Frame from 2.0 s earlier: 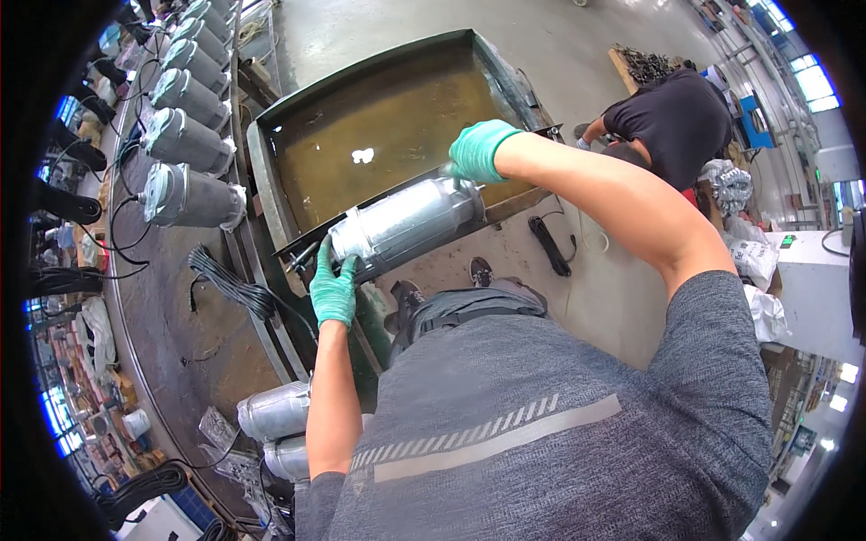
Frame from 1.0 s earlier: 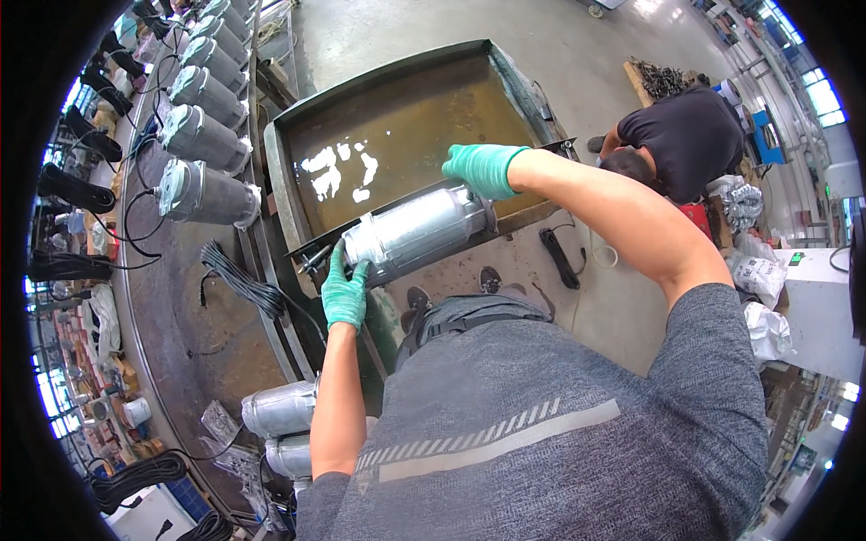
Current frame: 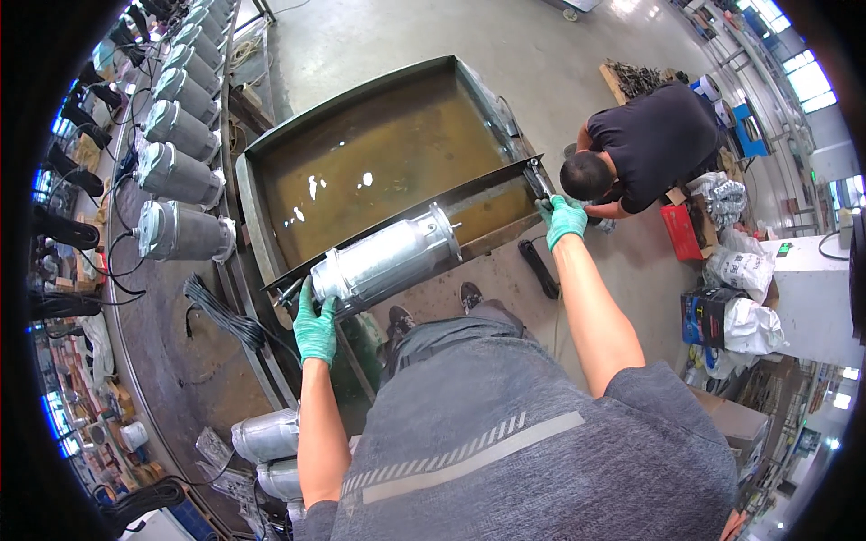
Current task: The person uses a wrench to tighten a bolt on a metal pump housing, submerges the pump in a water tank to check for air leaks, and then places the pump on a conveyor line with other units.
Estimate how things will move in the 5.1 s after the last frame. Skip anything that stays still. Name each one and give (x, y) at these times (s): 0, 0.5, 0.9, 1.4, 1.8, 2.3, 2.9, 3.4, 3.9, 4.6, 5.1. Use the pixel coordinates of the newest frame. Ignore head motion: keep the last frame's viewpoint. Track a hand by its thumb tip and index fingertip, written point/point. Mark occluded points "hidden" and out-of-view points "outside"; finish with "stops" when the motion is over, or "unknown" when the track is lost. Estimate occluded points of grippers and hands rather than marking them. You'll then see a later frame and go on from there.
silver metal pump housing: (386, 260) (387, 262) (391, 261) (391, 262) (277, 329) (248, 383) stops
coiled black power cable: (225, 312) (225, 312) (221, 311) (119, 435) hidden (136, 526) (146, 489) (135, 469) (99, 468) (103, 470) (108, 464)
left hand: (333, 300)/(309, 277) (270, 311)/(251, 309) (254, 313)/(245, 330) (128, 464)/(110, 415) unknown
right hand: (551, 195)/(553, 192) (530, 201)/(532, 196) (452, 205)/(464, 203) (451, 206)/(445, 208) (338, 282)/(340, 289) (278, 358)/(289, 356) (293, 326)/(312, 339) (363, 248)/(373, 270) stops

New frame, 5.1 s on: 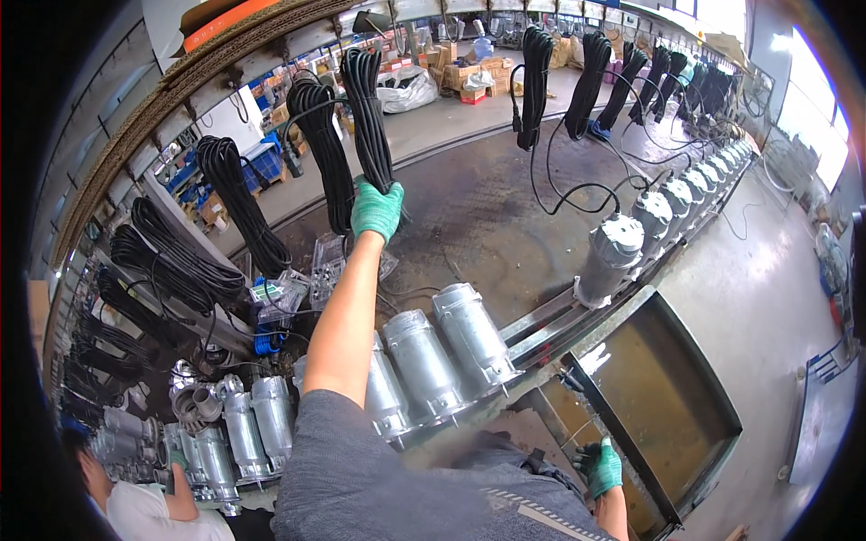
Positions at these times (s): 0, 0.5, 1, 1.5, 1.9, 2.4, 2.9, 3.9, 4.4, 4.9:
silver metal pump housing: (609, 260) (609, 260) (609, 260) (610, 257) (643, 330) (601, 440) (599, 446) (593, 456) (587, 455) (603, 447)
coiled black power cable: (533, 85) (533, 85) (533, 85) (533, 85) (533, 85) (533, 85) (533, 85) (529, 56) (516, 261) (514, 272)
left hand: (397, 186)/(367, 181) (396, 186)/(411, 178) (432, 192)/(416, 174) (610, 183)/(614, 209) (640, 247)/(622, 282) (618, 361)/(607, 393) (603, 385)/(604, 399) (549, 108)/(541, 96) (537, 296)/(528, 269) (594, 395)/(583, 389)
right hand: (609, 436)/(590, 447) (609, 445)/(591, 454) (616, 460)/(601, 463) (604, 498)/(589, 497) (605, 467)/(593, 466) (631, 474)/(618, 472) (637, 472)/(630, 467) (640, 473)/(628, 469) (637, 473)/(629, 469) (649, 483)/(637, 484)

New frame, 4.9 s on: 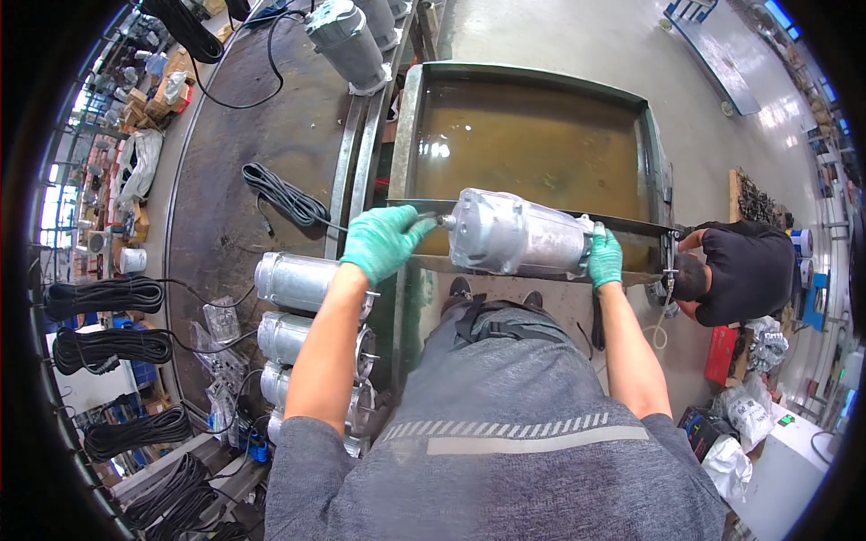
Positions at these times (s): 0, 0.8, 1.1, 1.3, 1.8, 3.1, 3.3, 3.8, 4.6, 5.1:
small metal socket wrench: hidden hidden (665, 256) (665, 256) (652, 253) (594, 255) (593, 255) (593, 257) (592, 255) (589, 251)
left hand: (432, 223)/(420, 226) (451, 240)/(441, 216) (464, 246)/(445, 211) (458, 246)/(453, 212) (458, 243)/(454, 210) (469, 246)/(464, 214) stops
right hand: (599, 223)/(590, 231) (592, 222)/(594, 230) (640, 283)/(649, 280) (657, 281)/(673, 278) (654, 266)/(657, 259) (594, 254)/(608, 256) (589, 250)/(609, 253) (597, 252)/(610, 257) (597, 255)/(608, 258) (596, 257)/(596, 234)

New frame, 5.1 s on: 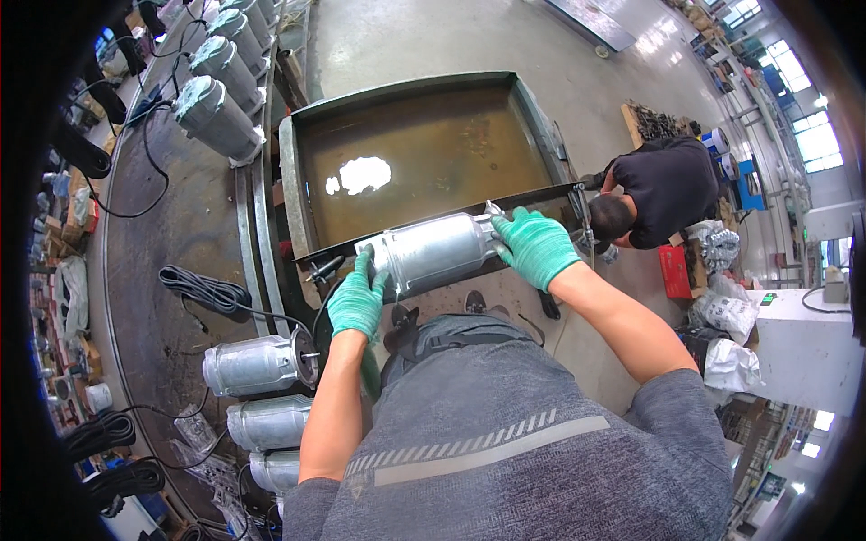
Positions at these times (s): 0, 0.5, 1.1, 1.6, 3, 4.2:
small metal socket wrench: (498, 237) (497, 229) (493, 232) (494, 231) (494, 227) (582, 217)
right hand: (507, 239)/(500, 218) (510, 239)/(502, 232) (508, 244)/(489, 231) (491, 228)/(496, 221) (504, 244)/(500, 232) (581, 232)/(599, 227)

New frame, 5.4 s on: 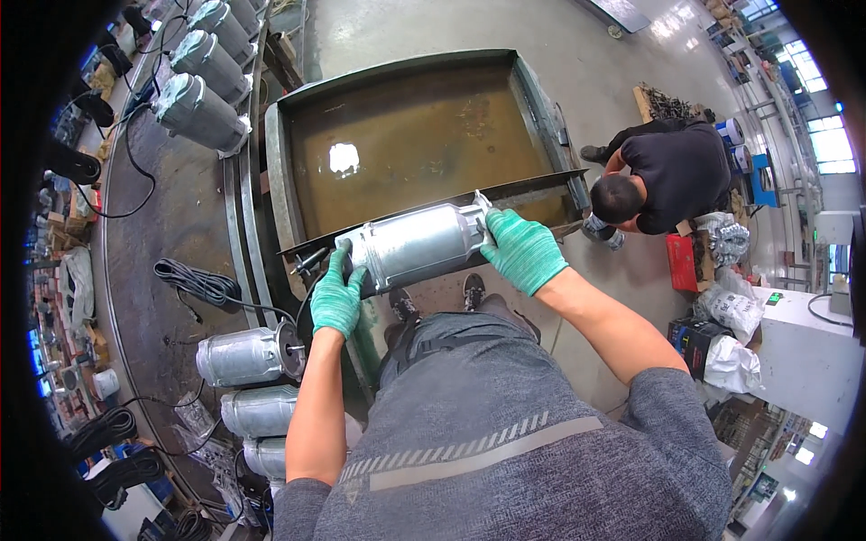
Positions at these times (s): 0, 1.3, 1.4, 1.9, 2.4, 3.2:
small metal socket wrench: (486, 227) (533, 224) (556, 210) (574, 185) hidden hidden
left hand: (361, 271)/(343, 241) (354, 272)/(340, 243) (353, 271)/(340, 242) (354, 268)/(340, 239) (328, 262)/(320, 249) (316, 261)/(305, 260)
right hand: (486, 240)/(492, 222) (533, 231)/(532, 211) (557, 219)/(559, 206) (573, 175)/(584, 174) (477, 249)/(489, 195) (480, 218)/(477, 198)

